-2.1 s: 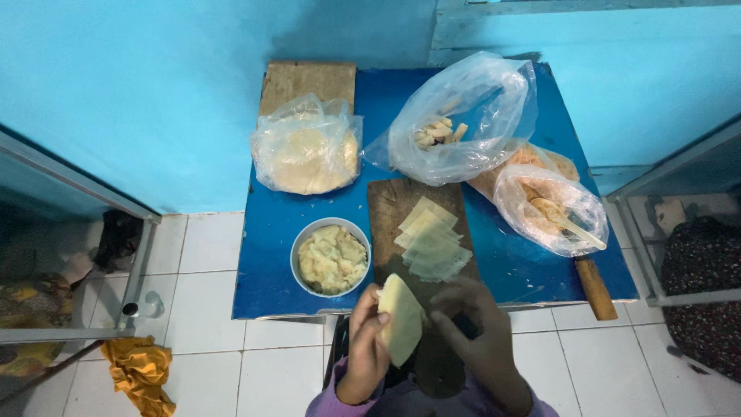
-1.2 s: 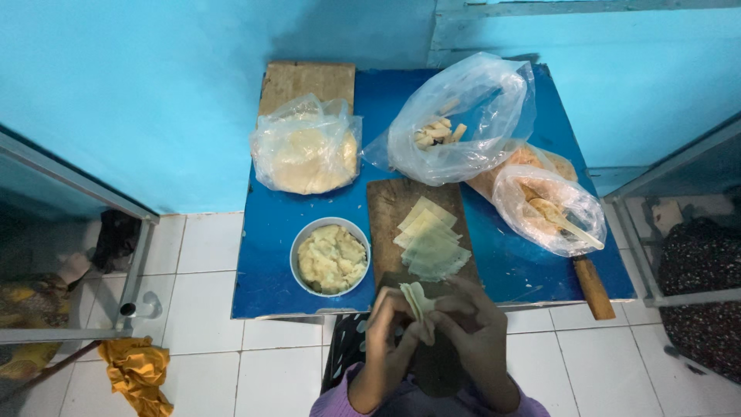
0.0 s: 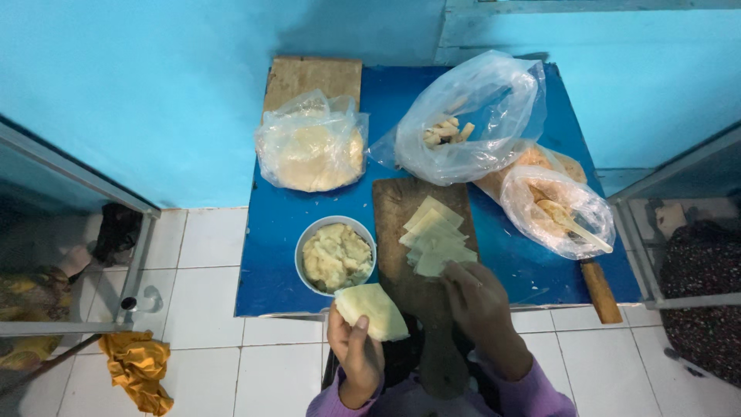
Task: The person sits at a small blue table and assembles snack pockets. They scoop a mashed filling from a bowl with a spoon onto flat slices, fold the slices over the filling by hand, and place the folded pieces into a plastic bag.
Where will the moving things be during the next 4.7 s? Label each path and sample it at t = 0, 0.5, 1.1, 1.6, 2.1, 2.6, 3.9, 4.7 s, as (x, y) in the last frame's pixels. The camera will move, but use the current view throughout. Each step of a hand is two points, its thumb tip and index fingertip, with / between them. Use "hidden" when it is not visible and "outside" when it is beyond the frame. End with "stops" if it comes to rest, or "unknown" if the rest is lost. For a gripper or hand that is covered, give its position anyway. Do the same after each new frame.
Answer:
stack of pale yellow wrappers: (372, 312) (376, 311) (391, 312) (424, 320) (415, 323) (368, 321) (379, 317) (385, 317)
thin translucent wrapper sheet: (445, 259) (439, 276) stops
thin translucent wrapper sheet: hidden hidden hidden hidden (430, 312) (460, 265) (444, 276) (447, 294)
left hand: (361, 318)/(352, 291) (366, 316)/(357, 287) (384, 314)/(377, 287) (419, 324)/(408, 324) (409, 319)/(412, 296) (347, 315)/(358, 292) (369, 310)/(377, 288) (377, 312)/(383, 288)
right hand: (443, 279)/(450, 267) (440, 298)/(447, 277) (464, 283)/(488, 257) (440, 318)/(456, 284) (447, 312)/(463, 279) (496, 262)/(517, 242) (473, 296)/(455, 283) (485, 284)/(474, 270)

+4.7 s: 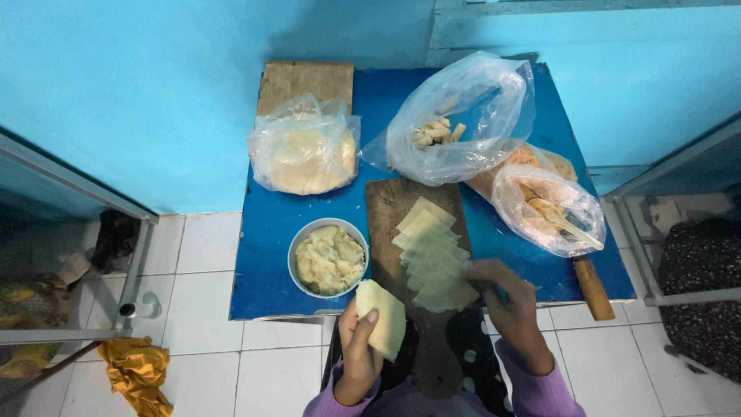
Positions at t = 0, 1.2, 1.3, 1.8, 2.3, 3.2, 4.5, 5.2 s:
stack of pale yellow wrappers: (381, 319) (379, 318) (380, 318) (381, 318) (384, 318) (380, 213) stops
left hand: (373, 313)/(379, 289) (371, 313)/(378, 292) (372, 314)/(378, 291) (373, 314)/(380, 292) (378, 318)/(384, 293) (335, 312)/(327, 305) (365, 276)/(293, 253) (369, 277)/(290, 260)
right hand: (480, 284)/(469, 270) (439, 254)/(435, 220) (439, 251)/(433, 218) (443, 248)/(436, 220) (451, 259)/(446, 233) (399, 213)/(385, 169) (369, 283)/(363, 283) (377, 277)/(359, 277)

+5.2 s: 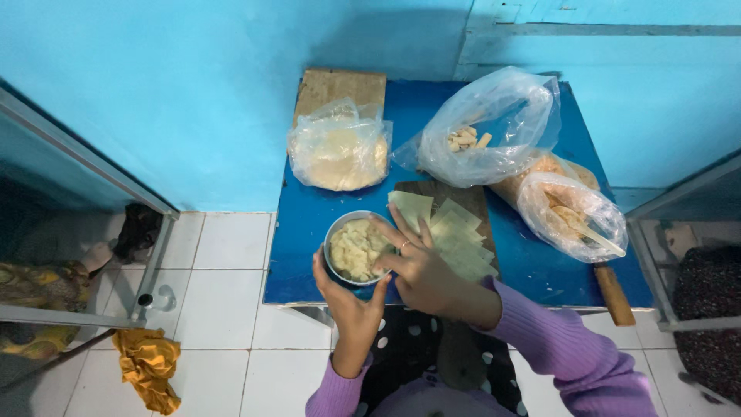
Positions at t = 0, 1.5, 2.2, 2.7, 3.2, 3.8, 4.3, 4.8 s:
left hand: (390, 276)/(316, 254) (390, 276)/(321, 255) (391, 275)/(322, 254) (390, 276)/(322, 254) (402, 306)/(364, 280) (457, 328)/(454, 287) stops
right hand: (398, 276)/(381, 274) (403, 288)/(386, 267) (408, 291)/(387, 264) (409, 289)/(385, 269) (473, 270)/(448, 249) (459, 297)/(463, 264) (463, 313)/(451, 271) (474, 281)/(467, 243)

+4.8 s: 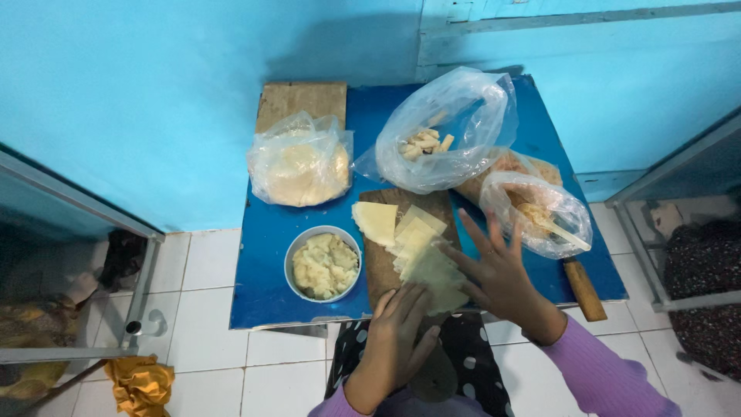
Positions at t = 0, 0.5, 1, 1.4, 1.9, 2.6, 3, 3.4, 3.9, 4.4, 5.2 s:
left hand: (434, 331)/(426, 292) (432, 298)/(420, 259) (428, 297)/(420, 256) (427, 297)/(419, 258) (424, 294)/(415, 253) stops
right hand: (451, 285)/(441, 247) (440, 293)/(431, 253) (435, 287)/(426, 252) (440, 272)/(430, 236) (437, 273)/(432, 228) (437, 277)/(425, 229) (430, 276)/(422, 227) (443, 282)/(417, 241) (435, 276)/(413, 235) (430, 267)/(417, 223) (422, 252)/(419, 210)

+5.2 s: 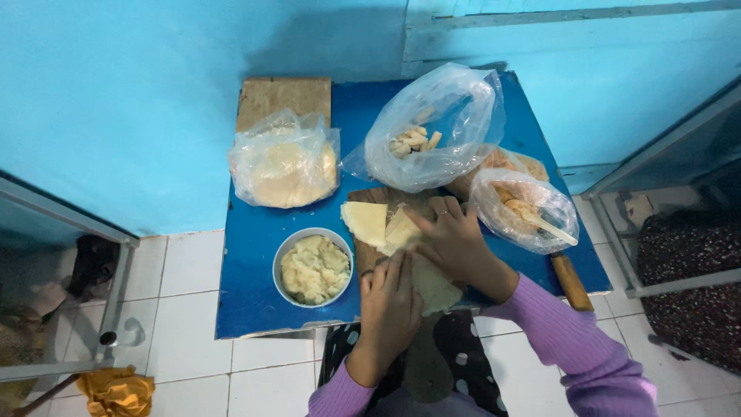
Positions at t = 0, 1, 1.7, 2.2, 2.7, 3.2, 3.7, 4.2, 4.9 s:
pale plastic spoon: (544, 225) (544, 225) (544, 225) (544, 225) (538, 210) (545, 210) (541, 212) (558, 227) (429, 283)
left hand: (414, 291)/(405, 252) (415, 287)/(408, 254) (414, 294)/(406, 252) (413, 294)/(405, 251) (409, 292)/(402, 247) (417, 292)/(402, 248) (412, 293)/(402, 253) (409, 312)/(391, 297) (402, 296)/(395, 277)
right hand: (411, 250)/(407, 208) (347, 303)/(338, 287) (410, 233)/(401, 209) (400, 243)/(404, 207) (529, 214)/(547, 194) (556, 215)/(580, 194) (550, 211)/(571, 193) (581, 229)/(609, 218) (470, 295)/(492, 274)

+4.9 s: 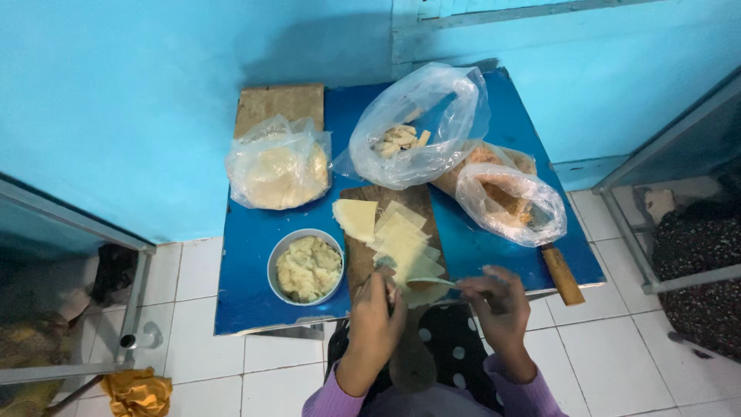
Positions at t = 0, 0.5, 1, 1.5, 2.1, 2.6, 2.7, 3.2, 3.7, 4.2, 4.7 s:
pale plastic spoon: (426, 280) (433, 291) (538, 215) (536, 213) (449, 271) (442, 279) (442, 277) (462, 268) (531, 213) (519, 209) (519, 209)
left hand: (399, 292)/(391, 274) (399, 291)/(390, 270) (403, 292)/(393, 269) (403, 295)/(393, 268) (401, 295)/(398, 274) (403, 304)/(409, 282) (403, 304)/(409, 281) (400, 303)/(403, 275) (402, 298)/(401, 270) (408, 295)/(410, 279) (417, 304)/(417, 291)
right hand: (468, 291)/(488, 269) (470, 300)/(484, 287) (554, 218)/(568, 213) (556, 215)/(570, 212) (481, 275)/(498, 262) (471, 280)/(485, 269) (473, 279)/(487, 268) (496, 270)/(515, 259) (559, 227)/(588, 208) (441, 293)/(466, 260) (440, 293)/(458, 258)

